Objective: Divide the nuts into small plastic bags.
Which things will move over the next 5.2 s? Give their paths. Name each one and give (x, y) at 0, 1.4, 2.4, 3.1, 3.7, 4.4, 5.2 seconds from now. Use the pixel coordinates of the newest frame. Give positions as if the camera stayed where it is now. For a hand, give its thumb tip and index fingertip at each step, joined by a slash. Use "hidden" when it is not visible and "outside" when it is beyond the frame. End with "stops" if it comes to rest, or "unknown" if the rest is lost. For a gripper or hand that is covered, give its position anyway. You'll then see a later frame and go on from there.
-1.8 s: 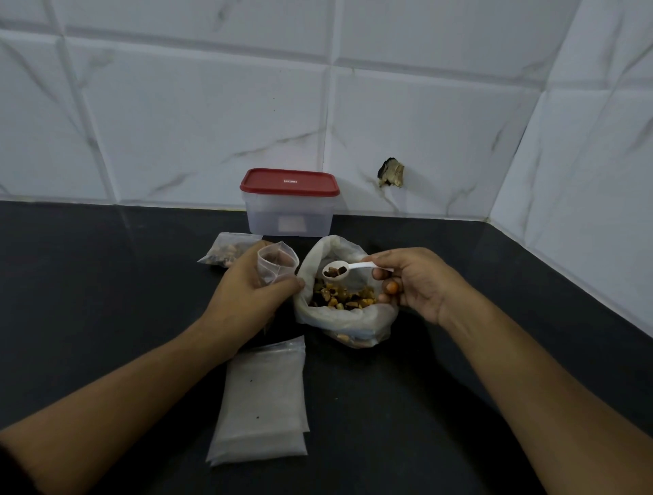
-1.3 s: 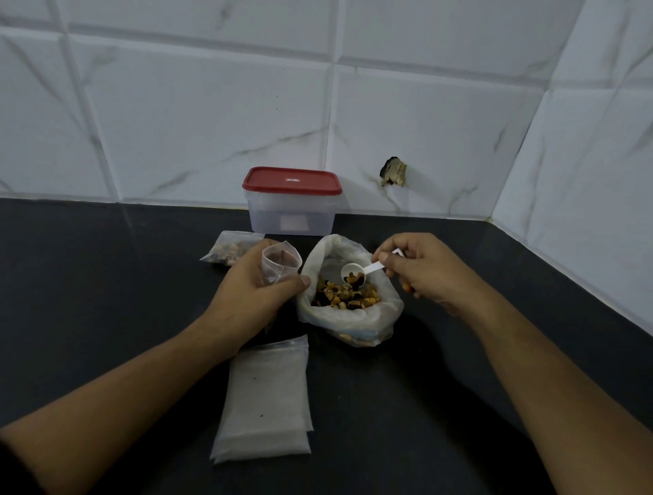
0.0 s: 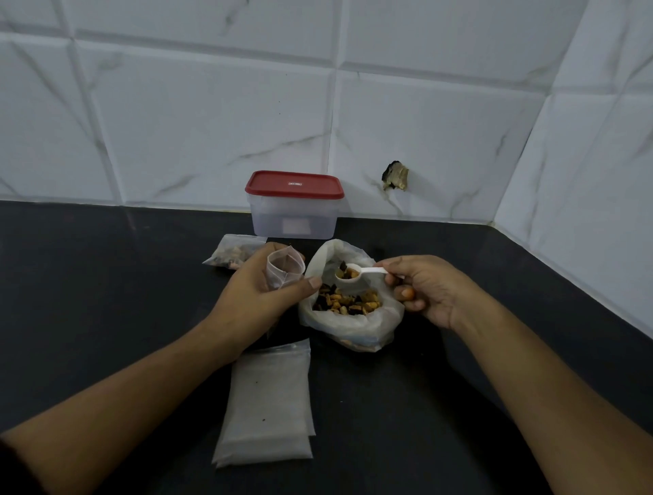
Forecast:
white plastic measuring spoon: (360, 270) (309, 259) (337, 277) (349, 276) (346, 273) (343, 273) (304, 266)
left hand: (316, 280)/(305, 254) (318, 284)/(309, 257) (295, 285)/(298, 261) (296, 286)/(299, 260) (306, 285)/(301, 260) (306, 285)/(301, 259) (313, 287)/(306, 262)
right hand: (385, 267)/(372, 268) (341, 254)/(329, 252) (352, 268)/(342, 270) (368, 262)/(357, 268) (362, 259)/(356, 266) (365, 265)/(355, 267) (332, 265)/(320, 264)

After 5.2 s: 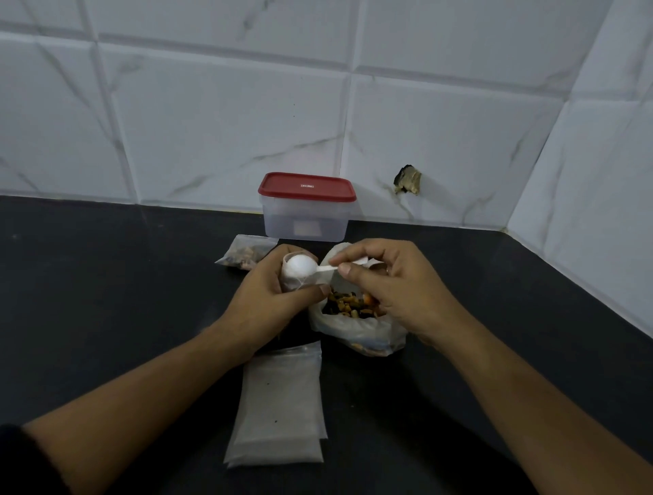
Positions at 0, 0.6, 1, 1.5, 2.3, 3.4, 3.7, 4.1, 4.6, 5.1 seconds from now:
white plastic measuring spoon: (317, 268) (368, 284) (348, 287) stops
small clear zip bag: (299, 281) (297, 291) (289, 277) (256, 277) (272, 265) (280, 235) (286, 244) (313, 250) (306, 250) (307, 246)
left hand: (325, 289)/(318, 264) (298, 247)/(318, 256) (283, 239)/(283, 252) (220, 187)/(238, 205) (224, 192)/(235, 206) (283, 235)/(289, 234) (273, 223)/(279, 226) (296, 236)/(302, 232) (283, 219)/(283, 236) (283, 225)/(279, 225)
right hand: (345, 268)/(333, 267) (383, 276)/(375, 275) (339, 244)/(344, 235) (268, 259)/(264, 262) (284, 252)/(283, 258) (305, 275)/(304, 252) (312, 271)/(314, 249) (330, 232)/(327, 227) (332, 228)/(332, 225) (334, 227)/(336, 225)

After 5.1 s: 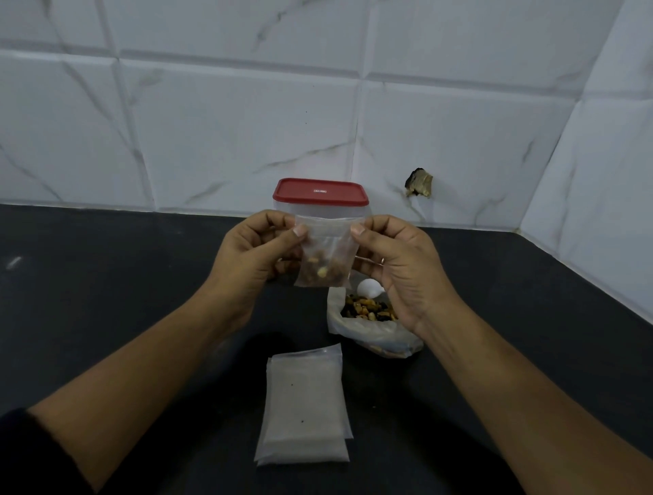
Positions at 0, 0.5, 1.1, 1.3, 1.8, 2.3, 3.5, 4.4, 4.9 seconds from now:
small clear zip bag: (326, 251) (327, 261) (315, 258) (315, 263) (315, 268) (331, 260) (315, 268) (296, 238) (265, 256)
left hand: (303, 231)/(299, 230) (310, 238)/(312, 239) (310, 237)/(312, 233) (314, 242)/(317, 236) (318, 245)/(321, 240) (315, 240)/(318, 237) (321, 243)/(320, 242) (286, 241)/(286, 230) (261, 256)/(246, 234)
right hand: (352, 232)/(354, 230) (343, 237)/(338, 236) (342, 238)/(339, 237) (340, 239)/(338, 237) (336, 242)/(335, 240) (341, 238)/(339, 237) (338, 239)/(337, 237) (331, 252)/(338, 238) (296, 370)/(305, 350)

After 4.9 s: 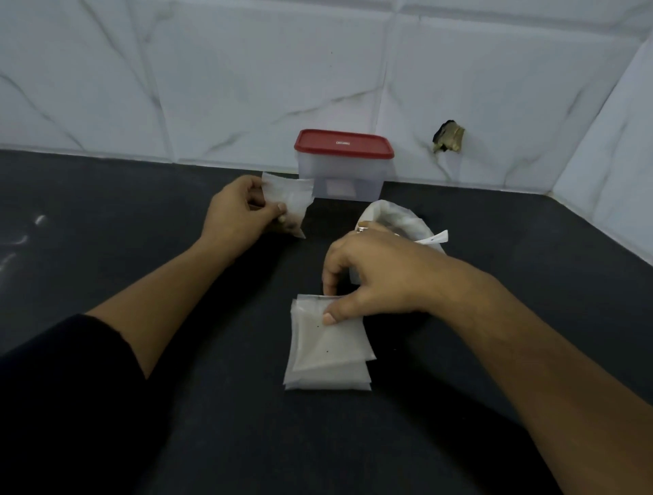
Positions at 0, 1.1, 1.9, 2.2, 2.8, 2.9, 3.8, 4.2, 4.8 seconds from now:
white plastic measuring spoon: (428, 240) hidden hidden hidden hidden hidden (408, 243) (423, 235) (401, 246)
small clear zip bag: (289, 203) hidden (295, 189) stops
small clear zip bag: (332, 332) (352, 217) (355, 212) (353, 214) (351, 205) (349, 204) (350, 226) (351, 230) (352, 238)
left hand: (283, 206)/(268, 183) (349, 184)/(346, 181) (348, 198)/(348, 214) (345, 203)/(344, 219) (349, 225)/(354, 170) (355, 238)/(360, 162) (381, 240)/(364, 220) (380, 250)/(367, 223) (381, 275)/(371, 226)
right hand: (319, 313)/(328, 295) (376, 198)/(375, 204) (359, 207)/(374, 193) (376, 206)/(364, 202) (362, 197)/(359, 196) (358, 196)/(356, 196) (422, 245)/(417, 228) (437, 220)/(433, 229) (420, 230)/(413, 244)

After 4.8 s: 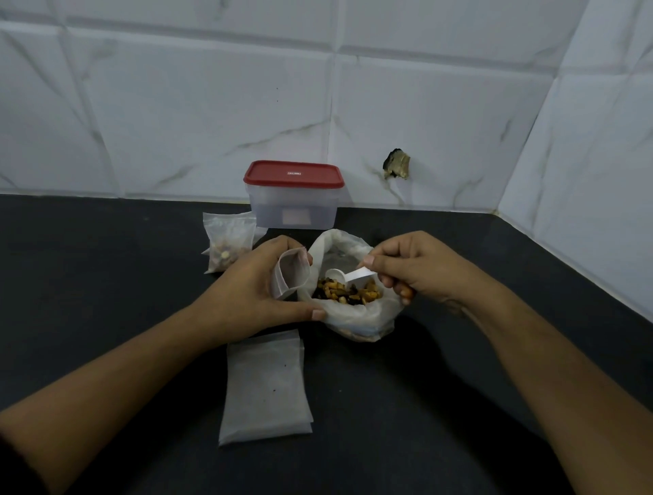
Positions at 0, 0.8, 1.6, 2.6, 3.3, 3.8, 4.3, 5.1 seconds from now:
white plastic measuring spoon: (349, 277) (353, 275) (360, 269) (307, 250) (302, 266) (306, 252) (305, 251) (330, 238)
small clear zip bag: (290, 276) (290, 275) (278, 267) (283, 269) (286, 265) stops
left hand: (324, 311)/(315, 260) (323, 307)/(315, 259) (318, 282)/(306, 246) (322, 280)/(308, 253) (325, 280)/(307, 262) (322, 276)/(308, 252) (320, 274)/(307, 252) (320, 275)/(306, 248)
right hand: (365, 260)/(361, 274) (371, 259)/(367, 270) (391, 266)/(375, 267) (343, 247)/(333, 249) (334, 260)/(320, 256) (341, 246)/(329, 242) (340, 253)/(329, 248) (363, 231)/(351, 230)

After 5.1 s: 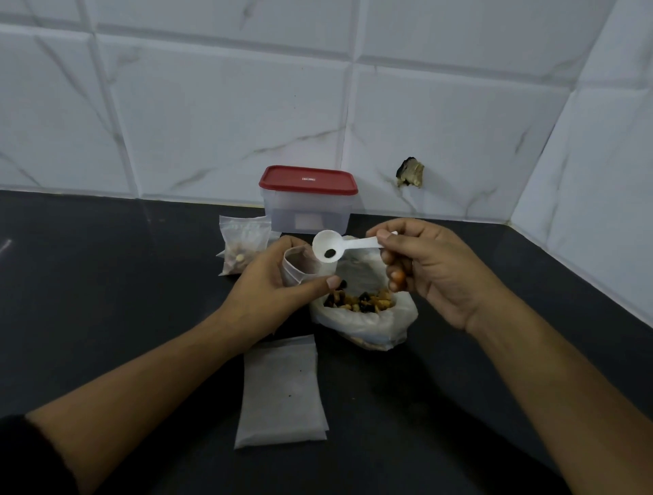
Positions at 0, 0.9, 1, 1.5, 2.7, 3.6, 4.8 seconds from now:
white plastic measuring spoon: (346, 245) (373, 274) (386, 263) (392, 272) (360, 279) (374, 284) (367, 286)
left hand: (336, 281)/(321, 254) (326, 282)/(317, 257) (325, 282)/(315, 257) (324, 283)/(317, 259) (318, 290)/(316, 261) (314, 280)/(310, 254) (317, 283)/(314, 257)
right hand: (379, 238)/(367, 237) (390, 260)/(383, 262) (395, 251)/(390, 255) (393, 261)/(388, 268) (377, 275)/(367, 274) (402, 284)/(385, 281) (392, 272)/(379, 278)

